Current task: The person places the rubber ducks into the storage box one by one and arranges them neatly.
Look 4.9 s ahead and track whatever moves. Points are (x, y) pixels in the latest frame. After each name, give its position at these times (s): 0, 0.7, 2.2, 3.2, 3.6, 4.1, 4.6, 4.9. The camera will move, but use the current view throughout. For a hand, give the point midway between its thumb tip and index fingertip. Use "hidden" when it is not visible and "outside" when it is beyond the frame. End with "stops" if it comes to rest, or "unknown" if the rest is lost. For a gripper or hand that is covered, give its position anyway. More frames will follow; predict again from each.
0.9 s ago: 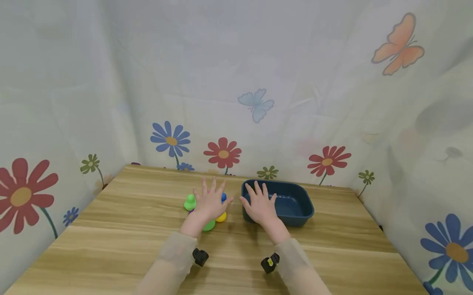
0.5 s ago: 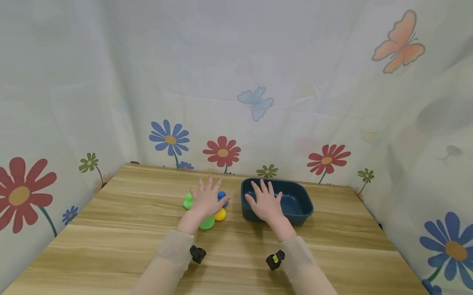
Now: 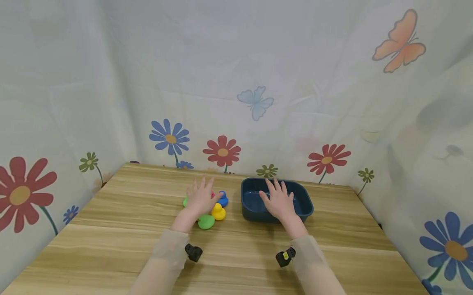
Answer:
dark blue storage box: (276, 202) (276, 202) (274, 202) (269, 203) (265, 203) stops
left hand: (214, 184) (200, 182) (185, 185) (186, 192) (188, 195) (188, 197) (188, 196) (182, 191)
right hand: (258, 185) (292, 184) (300, 201) (297, 202) (295, 203) stops

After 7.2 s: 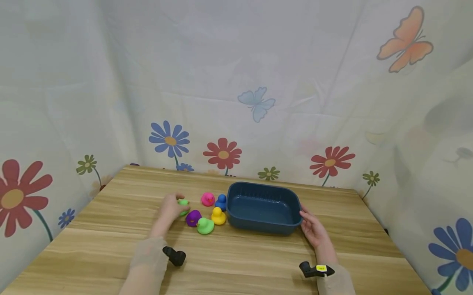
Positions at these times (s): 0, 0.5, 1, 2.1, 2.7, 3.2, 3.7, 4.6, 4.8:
green rubber duck: (183, 206) (182, 205) (179, 202) (181, 206) (182, 206) (181, 205) (180, 205) (180, 199) (183, 196)

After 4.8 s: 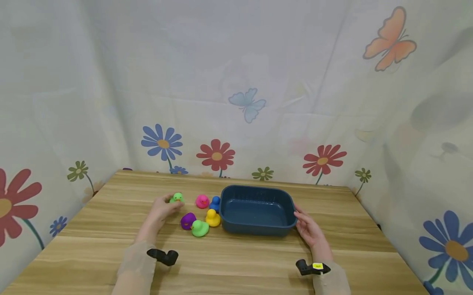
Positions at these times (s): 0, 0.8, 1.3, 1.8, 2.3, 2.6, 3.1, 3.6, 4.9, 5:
green rubber duck: (177, 199) (197, 189) (225, 185) (247, 189) (264, 192) (272, 195) (273, 202) (273, 205) stops
left hand: (177, 198) (196, 187) (224, 182) (246, 187) (261, 189) (268, 193) (270, 200) (269, 203) (249, 199) (245, 198)

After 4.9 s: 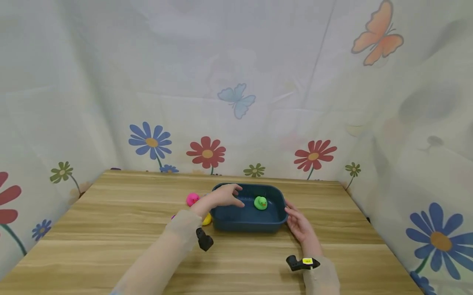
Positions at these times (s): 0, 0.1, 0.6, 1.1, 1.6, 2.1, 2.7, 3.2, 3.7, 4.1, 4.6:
left hand: (239, 196) (235, 195) (206, 192) (187, 194) (179, 203) (179, 210) (180, 218) (181, 220) (182, 216) (179, 213) (177, 208)

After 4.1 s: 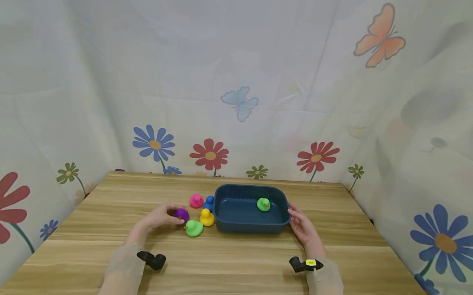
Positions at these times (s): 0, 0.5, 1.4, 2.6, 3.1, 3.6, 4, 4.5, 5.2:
purple rubber duck: (182, 216) (179, 210) (175, 207) (181, 203) (191, 194) (201, 190) (210, 188) (221, 187) (239, 191)
left hand: (182, 214) (181, 209) (177, 205) (182, 200) (191, 192) (201, 188) (210, 186) (221, 185) (239, 189)

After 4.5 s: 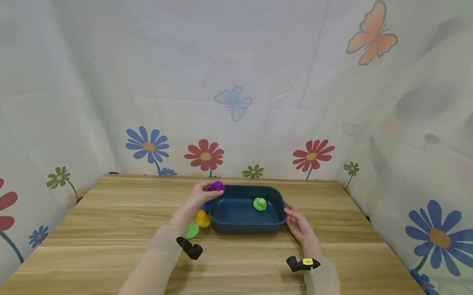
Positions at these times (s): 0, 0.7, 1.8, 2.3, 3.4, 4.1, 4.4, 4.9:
purple rubber duck: (217, 188) (235, 191) (245, 200) (245, 204) (245, 207) stops
left hand: (217, 186) (234, 189) (244, 199) (242, 203) (241, 205) (232, 197) (218, 190) (199, 190)

